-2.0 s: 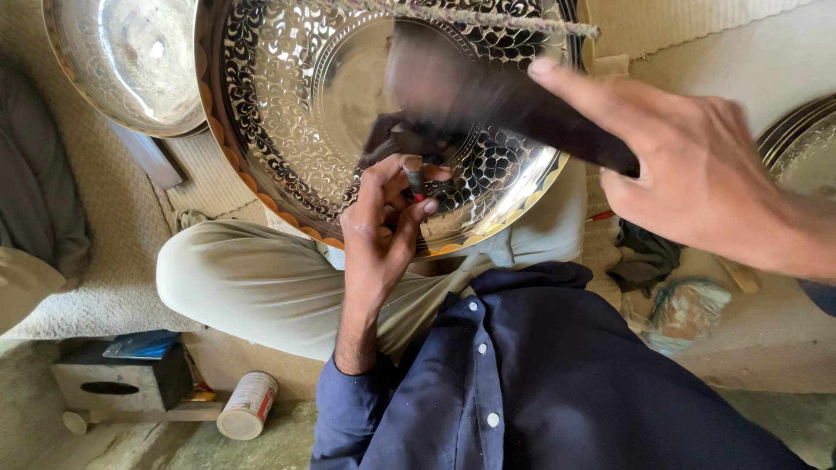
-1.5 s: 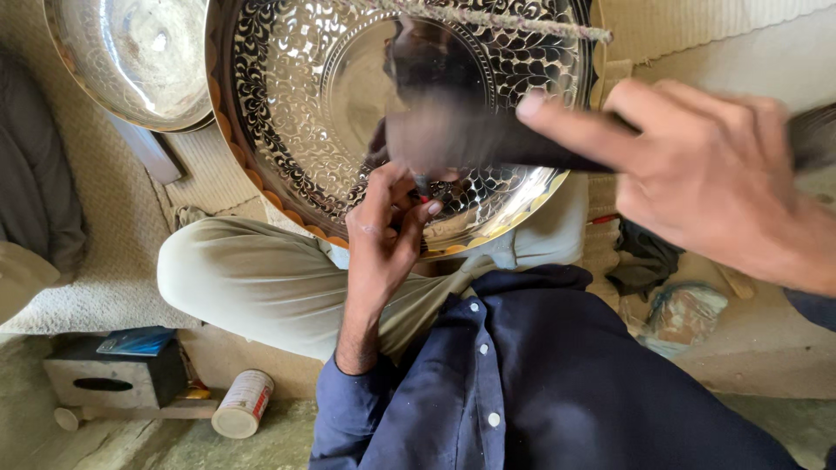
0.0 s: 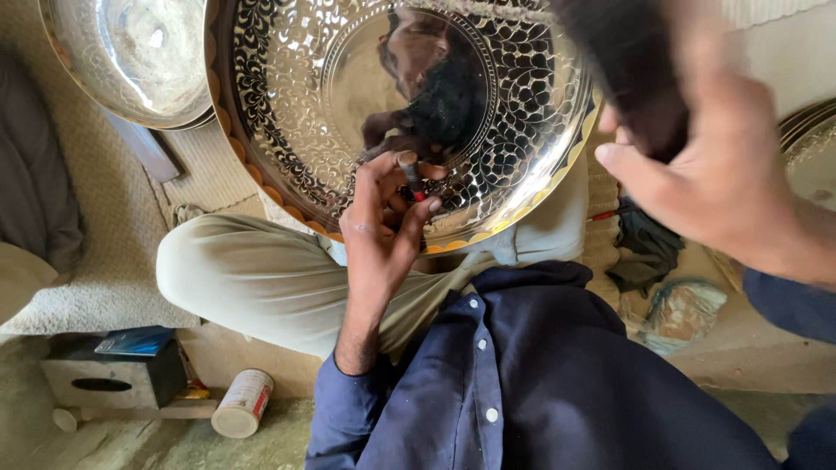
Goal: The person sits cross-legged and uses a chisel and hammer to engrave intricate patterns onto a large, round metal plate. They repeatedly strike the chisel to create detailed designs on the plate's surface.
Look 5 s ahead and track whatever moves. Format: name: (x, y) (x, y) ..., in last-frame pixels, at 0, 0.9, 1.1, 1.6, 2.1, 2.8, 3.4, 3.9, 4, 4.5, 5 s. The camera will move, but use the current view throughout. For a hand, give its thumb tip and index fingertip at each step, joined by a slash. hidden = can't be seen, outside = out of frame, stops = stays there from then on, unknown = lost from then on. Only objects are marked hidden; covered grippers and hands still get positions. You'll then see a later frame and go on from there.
small metal chisel with red band: (414, 183) (414, 186) (416, 194) (416, 186) (414, 184) (401, 183) (447, 172) (479, 215) stops
dark wooden mallet stick: (634, 72) (583, 133) (589, 138) (587, 137) (554, 126) (579, 133) (646, 174) (684, 256) (713, 299) (707, 264) (678, 212)
left hand: (428, 202)/(402, 159) (428, 203)/(403, 157) (429, 204)/(406, 157) (429, 204)/(408, 153) (426, 201)/(410, 157) (420, 195)/(394, 159) (449, 199)/(453, 146) (462, 225)/(513, 204) (462, 227)/(514, 207) (467, 220)/(514, 194) (468, 220)/(515, 196)
right hand: (602, 145)/(578, 42) (621, 157)/(534, 82) (625, 152)/(534, 83) (627, 145)/(523, 92) (627, 151)/(533, 91) (628, 140)/(537, 93) (567, 226)/(613, 191) (599, 268)/(687, 254) (614, 282)/(728, 291) (608, 264)/(724, 257) (619, 242)/(682, 212)

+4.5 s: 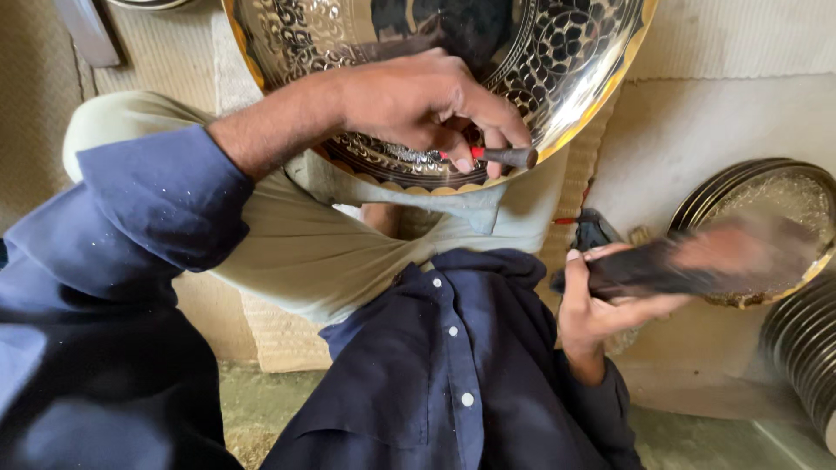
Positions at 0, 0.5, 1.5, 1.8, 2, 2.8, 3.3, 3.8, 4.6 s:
small metal chisel with red band: (491, 155) (491, 157) (495, 161) (494, 163) (502, 107) (482, 159) (483, 144) stops
dark wooden mallet stick: (673, 264) (654, 213) (653, 211) (591, 211) (669, 234) (706, 286) (609, 182) (680, 147) (678, 161)
left hand: (467, 165)/(527, 143) (470, 164)/(533, 142) (474, 172)/(535, 153) (470, 169)/(529, 154) (484, 122)/(533, 98) (460, 177)/(513, 147) (471, 168)/(518, 120) stops
right hand: (578, 254)/(690, 258) (589, 238)/(663, 210) (597, 243)/(662, 204) (595, 248)/(645, 207) (587, 241)/(679, 227) (628, 242)/(771, 272) (585, 227)/(652, 173) (611, 213)/(677, 148) (624, 217)/(695, 150)

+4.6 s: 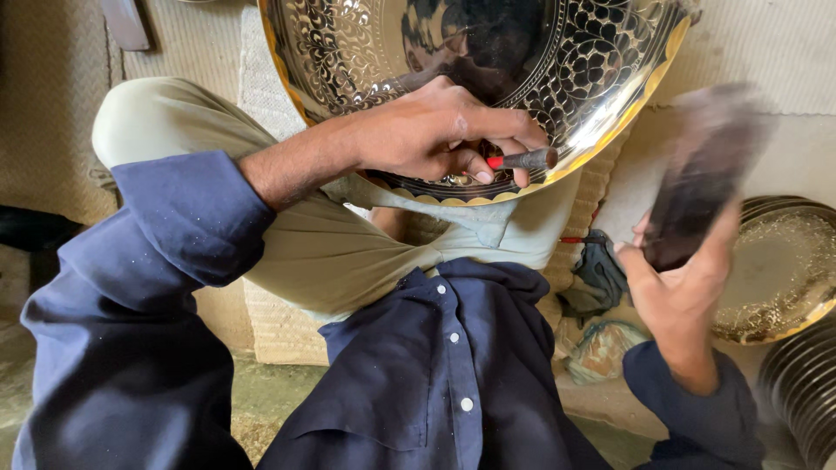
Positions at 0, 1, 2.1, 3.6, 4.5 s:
small metal chisel with red band: (512, 161) (513, 144) (513, 137) (509, 142) (494, 131)
dark wooden mallet stick: (695, 189) (642, 240) (650, 144) (688, 130) (669, 164)
left hand: (492, 175)/(546, 138) (501, 171)/(543, 119) (506, 169)/(541, 110) (495, 168)/(533, 112) (495, 153)/(505, 92)
right hand: (636, 239)/(714, 181) (566, 225)/(620, 217) (621, 206)/(670, 134) (629, 206)/(689, 122) (583, 207)/(669, 180)

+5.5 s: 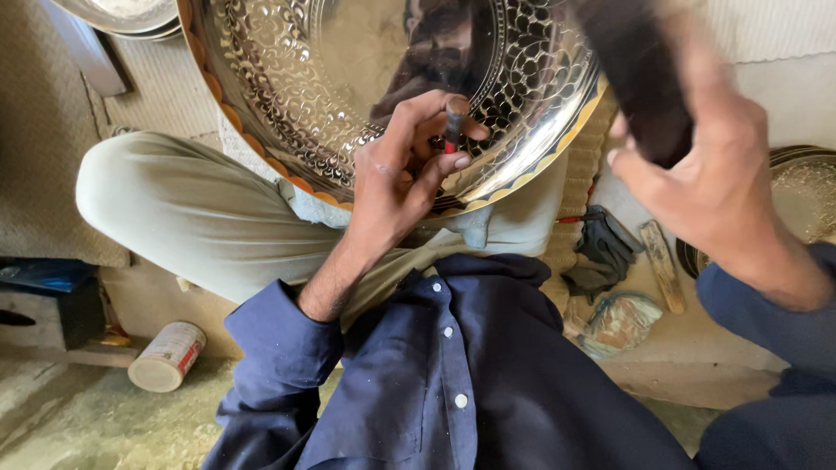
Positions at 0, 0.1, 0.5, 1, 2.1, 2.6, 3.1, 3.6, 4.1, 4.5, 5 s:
dark wooden mallet stick: (640, 81) (593, 114) (576, 104) (584, 99) (594, 99) (637, 121) (576, 100) (565, 107) (618, 72) (605, 81) (579, 115)
left hand: (457, 155)/(445, 101) (458, 155)/(447, 101) (459, 151)/(456, 97) (462, 156)/(464, 99) (452, 151)/(447, 101) (451, 149)/(455, 97) (453, 147)/(451, 97) (452, 148)/(455, 96) (453, 154)/(456, 102) stops
right hand: (625, 143)/(651, 27) (630, 142)/(610, 39) (633, 142)/(595, 59) (621, 157)/(613, 57) (616, 157)/(643, 76) (566, 176)/(640, 142) (620, 162)/(658, 100) (620, 157)/(584, 79) (616, 148)/(602, 50) (622, 142)/(611, 36) (643, 144)/(598, 55)

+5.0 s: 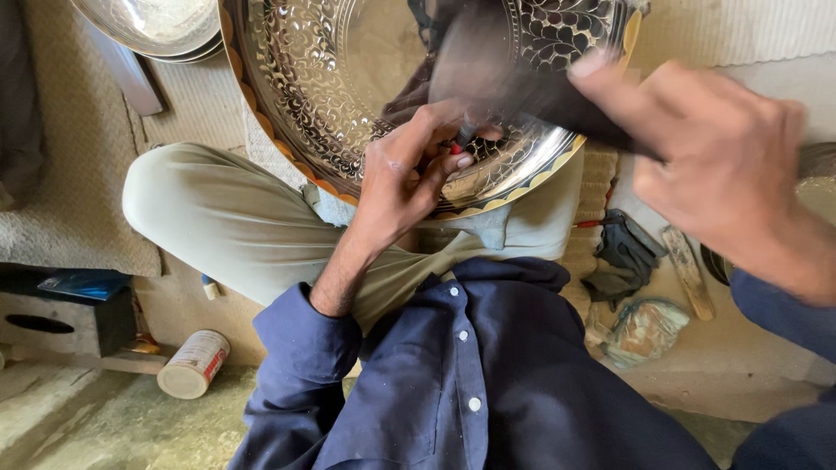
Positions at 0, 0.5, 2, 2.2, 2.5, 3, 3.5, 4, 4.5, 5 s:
small metal chisel with red band: (461, 140) (453, 136) (446, 129) (446, 126) (447, 126) (446, 125) (446, 126) (455, 128) (483, 178) (484, 184)
dark wooden mallet stick: (588, 111) (603, 114) (608, 71) (583, 85) (575, 83) (585, 82) (632, 53) (678, 209) (682, 235) (601, 216)
left hand: (461, 155)/(469, 107) (459, 150)/(452, 101) (455, 140)/(444, 97) (452, 138)/(447, 96) (448, 138)/(447, 96) (440, 141)/(438, 95) (440, 144)/(433, 97) (463, 142)/(475, 87) (463, 194)/(522, 169) (467, 197)/(526, 171)
right hand: (655, 138)/(604, 51) (664, 132)/(593, 63) (644, 122)/(607, 32) (655, 128)/(614, 30) (633, 141)/(632, 22) (643, 141)/(607, 36) (624, 148)/(634, 24) (580, 208)/(684, 179) (586, 255)/(669, 233) (602, 247)/(665, 239)

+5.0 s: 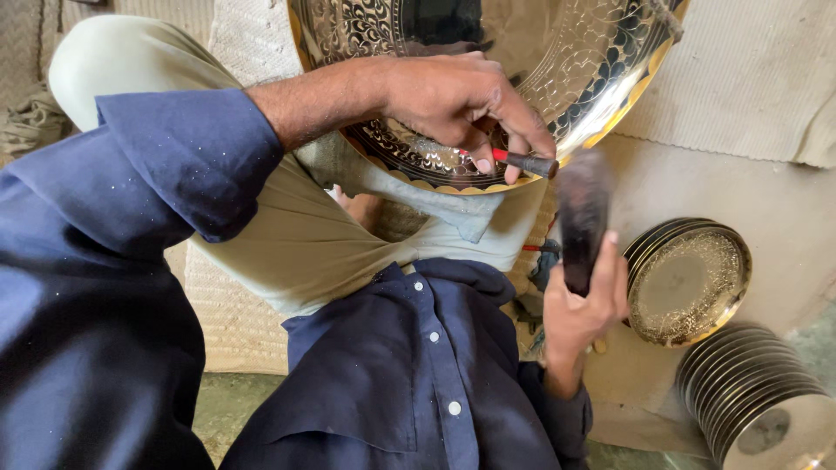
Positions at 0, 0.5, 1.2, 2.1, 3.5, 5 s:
dark wooden mallet stick: (583, 228) (645, 244) (591, 222) (676, 259) (653, 222) (617, 212)
right hand: (567, 262)/(647, 253) (571, 256)/(644, 235) (581, 255)/(652, 232) (588, 263)/(680, 246) (573, 245)/(641, 214) (591, 256)/(669, 208)

